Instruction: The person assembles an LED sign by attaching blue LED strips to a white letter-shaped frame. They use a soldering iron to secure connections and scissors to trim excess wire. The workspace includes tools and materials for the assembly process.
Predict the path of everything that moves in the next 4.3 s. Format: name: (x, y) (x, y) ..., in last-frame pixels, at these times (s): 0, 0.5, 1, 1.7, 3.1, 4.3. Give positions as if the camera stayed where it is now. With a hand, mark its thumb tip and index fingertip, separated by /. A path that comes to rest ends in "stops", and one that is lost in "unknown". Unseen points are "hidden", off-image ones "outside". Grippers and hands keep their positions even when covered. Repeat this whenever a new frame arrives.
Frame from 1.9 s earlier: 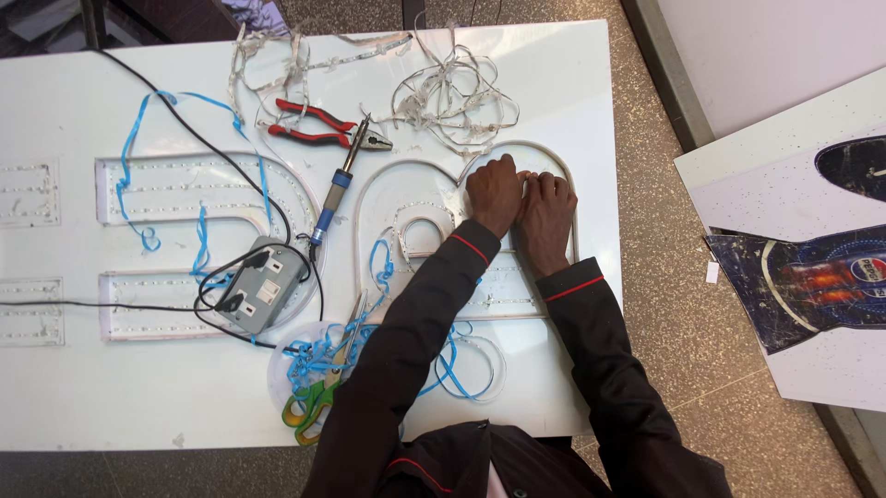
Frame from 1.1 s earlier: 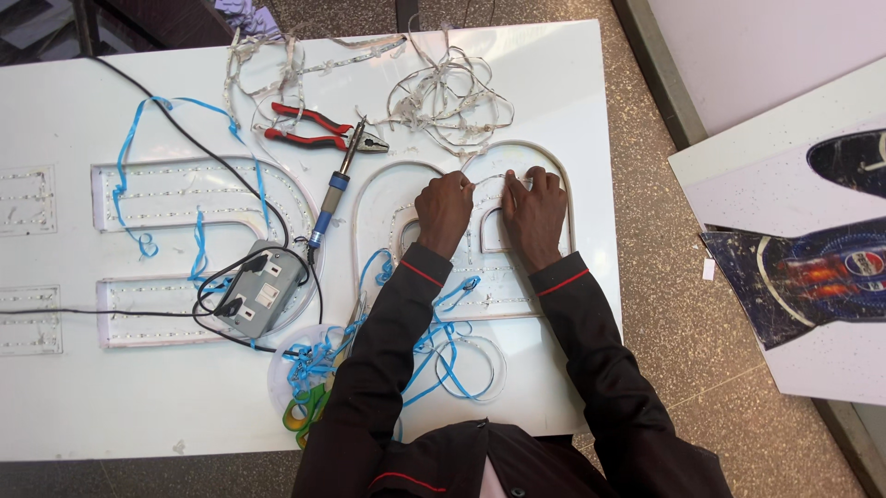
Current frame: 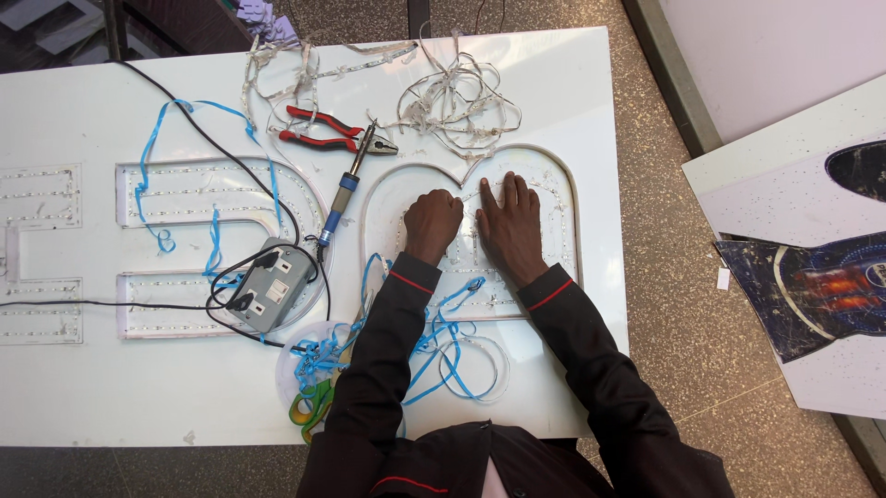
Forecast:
white LED strip: (469, 206) (468, 207) (484, 192) (502, 155) (497, 171) (498, 167)
left hand: (454, 200)/(452, 216) (458, 202)/(452, 214) (481, 182)/(484, 196) (483, 156)/(475, 167) (472, 178)/(464, 197) (473, 165)/(465, 184)
right hand: (480, 210)/(483, 183) (473, 212)/(480, 185) (499, 201)/(510, 183) (534, 169)/(548, 157) (546, 169)/(548, 167) (542, 164)/(548, 161)

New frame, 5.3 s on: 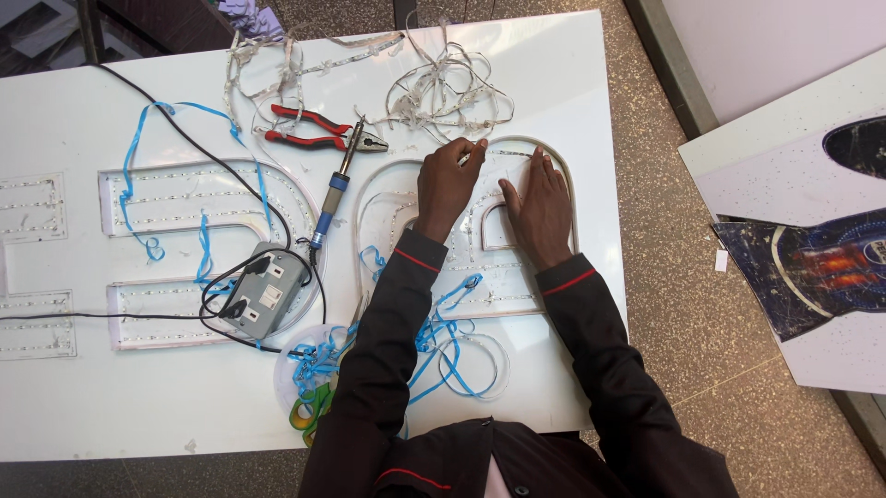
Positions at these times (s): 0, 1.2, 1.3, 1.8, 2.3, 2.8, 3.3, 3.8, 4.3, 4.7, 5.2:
white LED strip: (498, 152) (483, 175) (481, 176) (488, 162) (481, 172) (482, 177) (474, 180) (527, 167) (530, 153) (512, 153) (497, 157)
left hand: (483, 141)/(480, 162) (462, 180)/(460, 194) (463, 179)/(463, 197) (467, 164)/(465, 190) (463, 182)/(461, 197) (466, 184)/(460, 187) (450, 191)/(446, 187) (523, 169)/(516, 173) (536, 145)/(524, 149) (509, 152)/(503, 157) (490, 165)/(493, 157)
right hand: (501, 180)/(537, 153) (491, 194)/(517, 160) (491, 195)/(517, 159) (516, 157)/(521, 149) (507, 157)/(512, 153) (508, 169)/(514, 153) (528, 169)/(531, 165) (533, 167)/(536, 156) (496, 204)/(534, 166) (490, 197)/(520, 150) (482, 200)/(508, 151)

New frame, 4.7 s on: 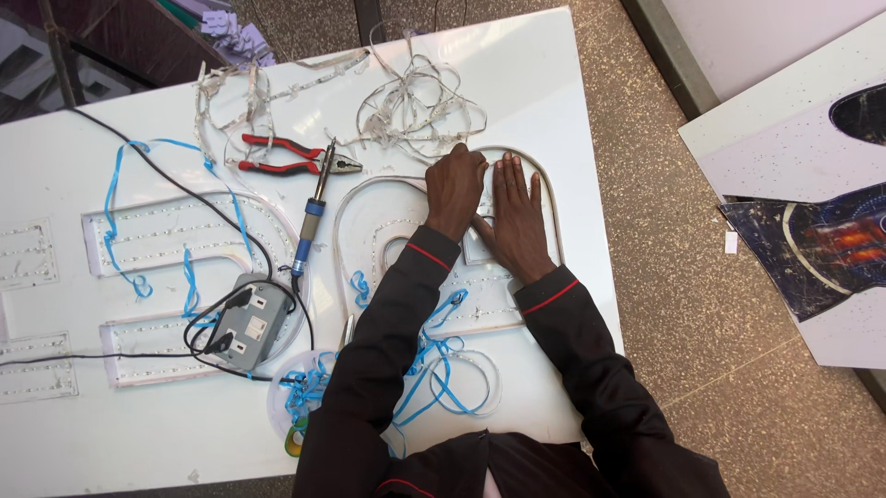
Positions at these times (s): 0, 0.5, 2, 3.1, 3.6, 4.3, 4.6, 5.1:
white LED strip: (487, 166) (472, 172) (445, 191) (442, 196) (443, 182) (449, 193) (448, 216) (486, 183)
left hand: (485, 165)/(479, 170) (465, 180)/(468, 172) (433, 205)/(437, 199) (402, 218)/(413, 208) (417, 217)/(429, 211) (424, 211)/(430, 206) (430, 256)/(432, 235) (482, 184)/(478, 170)
right hand: (468, 214)/(495, 163) (460, 218)/(483, 165) (471, 195)/(486, 162) (482, 180)/(483, 170) (488, 174)/(492, 172) (469, 193)/(501, 167) (475, 193)/(496, 171) (493, 201)/(505, 173)

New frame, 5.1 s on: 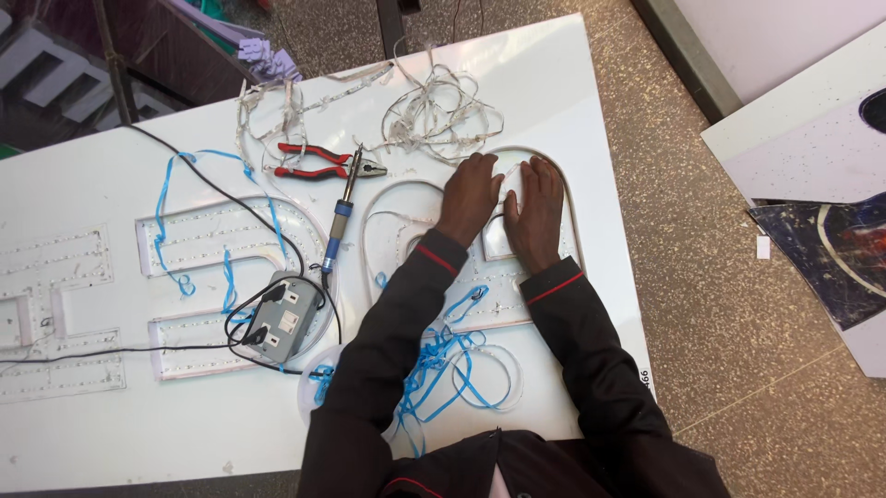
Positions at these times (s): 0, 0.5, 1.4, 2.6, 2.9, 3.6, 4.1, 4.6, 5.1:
white LED strip: (504, 176) (515, 168) (505, 170) (497, 179) (486, 185) (470, 203) (456, 212) (440, 211) (441, 204)
left hand: (500, 177)/(495, 164) (513, 169)/(511, 166) (495, 169)/(496, 171) (489, 191)/(497, 174) (483, 194)/(486, 175) (464, 215)/(464, 199) (450, 219)/(455, 210) (438, 210)/(436, 210) (436, 202)/(436, 201)
right hand: (511, 193)/(521, 165) (517, 192)/(524, 169) (509, 187)/(518, 164) (496, 191)/(509, 166) (489, 196)/(493, 168) (481, 198)/(479, 173) (462, 218)/(460, 196) (441, 237)/(451, 204) (439, 232)/(454, 203)

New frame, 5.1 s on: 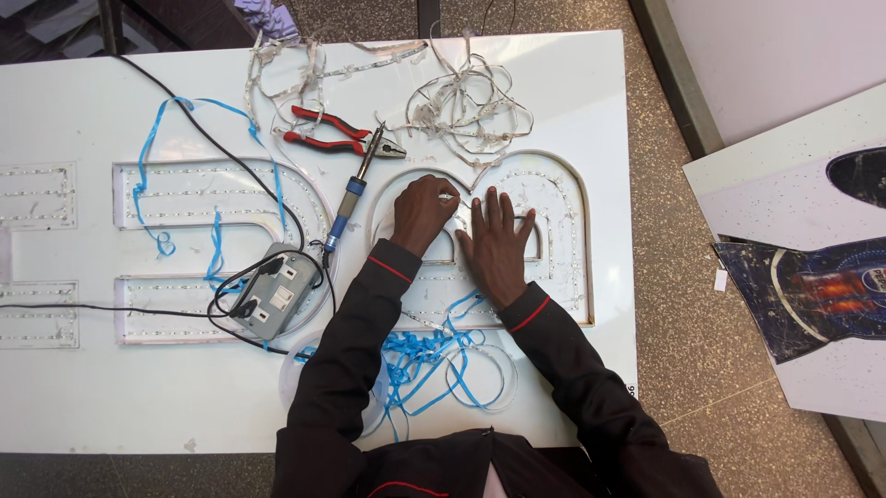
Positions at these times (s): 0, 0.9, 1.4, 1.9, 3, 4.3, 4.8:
white LED strip: (461, 201) (456, 199) (452, 195) (432, 186) (416, 189) stops
left hand: (455, 197)/(455, 197) (450, 190)/(450, 189) (443, 189)/(444, 191) (420, 185)/(422, 188) (407, 192)/(410, 198) (397, 187)/(395, 192) (401, 191)/(400, 197)
right hand: (457, 229)/(474, 202) (470, 207)/(477, 211) (466, 218)/(459, 207) (438, 212)/(446, 194) (434, 186)/(433, 186) (445, 193)/(441, 190) (447, 193)/(444, 191)

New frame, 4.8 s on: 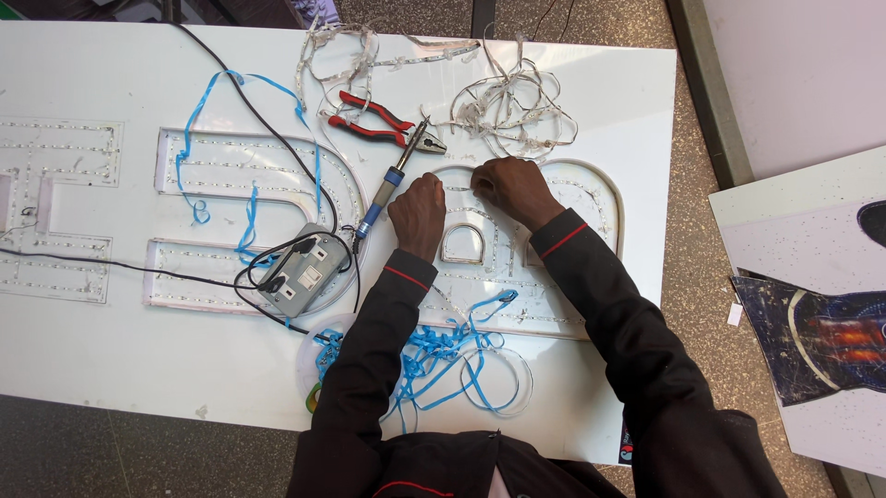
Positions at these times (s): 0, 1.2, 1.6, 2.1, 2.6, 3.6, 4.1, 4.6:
white LED strip: (455, 190) (469, 184) (463, 187) (464, 185) (450, 186) (422, 200) (415, 211) (414, 213)
left hand: (437, 185)/(435, 190) (450, 179)/(450, 171) (471, 180)/(454, 190) (470, 181)/(450, 183) (449, 185)/(443, 191) (410, 206)/(415, 229) (403, 220)/(404, 243) (407, 223)/(404, 242)
right hand: (483, 192)/(480, 189) (460, 218)/(487, 195) (457, 217)/(485, 191) (455, 216)/(478, 186) (450, 218)/(462, 184) (434, 196)/(436, 185) (429, 196)/(434, 198) (431, 216)/(428, 201)

